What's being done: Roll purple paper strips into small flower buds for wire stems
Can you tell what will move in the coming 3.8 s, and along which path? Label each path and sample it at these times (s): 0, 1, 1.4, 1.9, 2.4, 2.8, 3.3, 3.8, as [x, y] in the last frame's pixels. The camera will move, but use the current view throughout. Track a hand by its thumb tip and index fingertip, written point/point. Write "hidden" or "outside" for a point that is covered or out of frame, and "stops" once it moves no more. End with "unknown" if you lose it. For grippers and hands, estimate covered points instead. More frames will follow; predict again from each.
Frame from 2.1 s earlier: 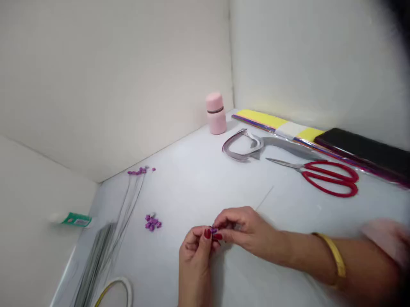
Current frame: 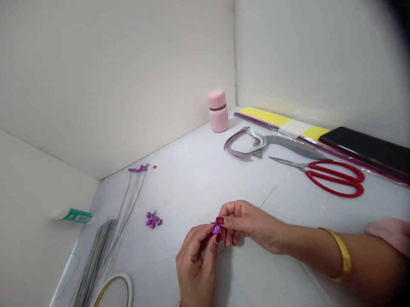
left hand: [216, 237]/[219, 230] [217, 233]/[217, 228] [218, 234]/[219, 230] [213, 230]/[218, 230] [214, 238]/[219, 241] [213, 232]/[217, 242] [212, 229]/[215, 241] [214, 227]/[219, 240]
right hand: [217, 223]/[223, 228] [216, 227]/[221, 231] [215, 228]/[220, 233] [216, 222]/[220, 229] [222, 227]/[222, 234] [219, 232]/[211, 230] [218, 234]/[215, 231] [215, 234]/[214, 230]

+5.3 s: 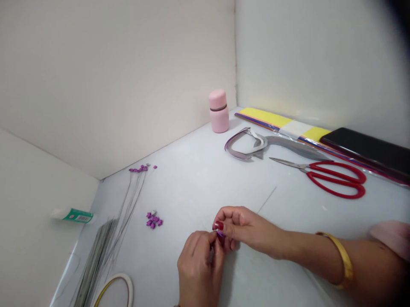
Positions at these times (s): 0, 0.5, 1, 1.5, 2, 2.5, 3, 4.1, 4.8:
purple paper flower bud: [220, 234] [224, 241] [220, 234] [219, 234] [222, 232] [214, 229] [217, 234] [217, 240] [216, 238]
left hand: [217, 239]/[222, 247] [221, 240]/[223, 252] [218, 235]/[216, 247] [215, 236]/[215, 246] [215, 229]/[218, 244] [211, 229]/[213, 238] [213, 235]/[218, 243] [213, 228]/[216, 240] [212, 229]/[214, 241]
right hand: [215, 227]/[218, 233] [216, 232]/[220, 235] [220, 244]/[217, 239] [220, 238]/[215, 237] [221, 236]/[216, 236] [219, 234]/[214, 230] [220, 238]/[216, 241] [219, 244]/[220, 239] [219, 239]/[218, 235]

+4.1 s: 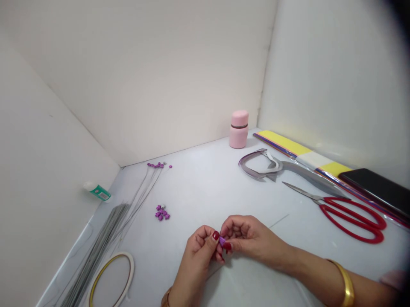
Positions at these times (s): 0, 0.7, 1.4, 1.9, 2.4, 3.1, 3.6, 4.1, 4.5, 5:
left hand: [218, 230]/[219, 242] [218, 230]/[218, 242] [216, 229]/[219, 241] [216, 232]/[220, 239] [218, 233]/[219, 241] [220, 236]/[220, 246] [224, 242]/[222, 252] [220, 236]/[220, 247] [216, 238]/[219, 248] [219, 241]/[225, 254]
right hand: [224, 243]/[224, 240] [224, 240]/[223, 236] [222, 235]/[221, 238] [222, 231]/[222, 236] [222, 232]/[223, 235] [223, 237]/[220, 238] [227, 247]/[226, 241] [226, 246]/[225, 242] [223, 245]/[220, 238] [223, 235]/[228, 252]

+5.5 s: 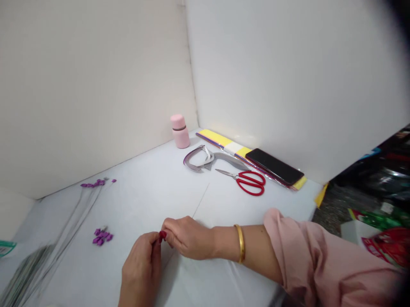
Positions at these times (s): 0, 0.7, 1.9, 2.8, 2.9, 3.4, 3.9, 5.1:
left hand: [159, 242]/[162, 240] [162, 239]/[162, 236] [154, 238]/[163, 240] stops
right hand: [162, 234]/[165, 240] [161, 240]/[161, 232] [157, 227]/[167, 239] [158, 224]/[167, 236] [158, 225]/[167, 236] [158, 225]/[168, 236] [158, 223]/[166, 234] [157, 228]/[168, 236]

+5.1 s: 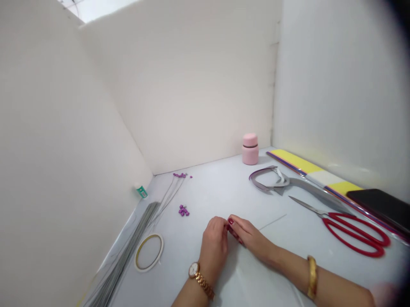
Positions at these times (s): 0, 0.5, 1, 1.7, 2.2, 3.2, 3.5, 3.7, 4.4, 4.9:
left hand: [226, 226]/[232, 232] [231, 225]/[233, 234] [230, 227]/[230, 236] [226, 225]/[227, 235] [227, 232]/[233, 234] [231, 233]/[233, 236] [230, 235]/[233, 230] [231, 234]/[234, 233] [232, 232]/[233, 231] [229, 228]/[231, 231]
right hand: [228, 220]/[235, 232] [232, 217]/[234, 234] [229, 225]/[232, 241] [229, 230]/[233, 239] [231, 221]/[233, 229] [232, 221]/[236, 230] stops

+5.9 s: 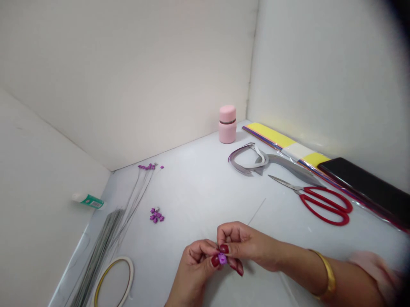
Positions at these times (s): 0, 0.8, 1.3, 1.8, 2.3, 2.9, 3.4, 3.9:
purple paper flower bud: [222, 258] [216, 243] stops
left hand: [220, 259]/[218, 261] [221, 247]/[216, 240] [218, 242]/[217, 241] [217, 241]/[217, 240] [217, 240]/[215, 239] [222, 247]/[217, 240] [215, 243]/[213, 241] [217, 241]/[216, 243]
right hand: [221, 246]/[225, 250] [218, 240]/[222, 248] [218, 233]/[221, 243] [217, 236]/[221, 243] [216, 238]/[220, 245] [216, 233]/[221, 240] [217, 233]/[222, 240] [217, 237]/[221, 241]

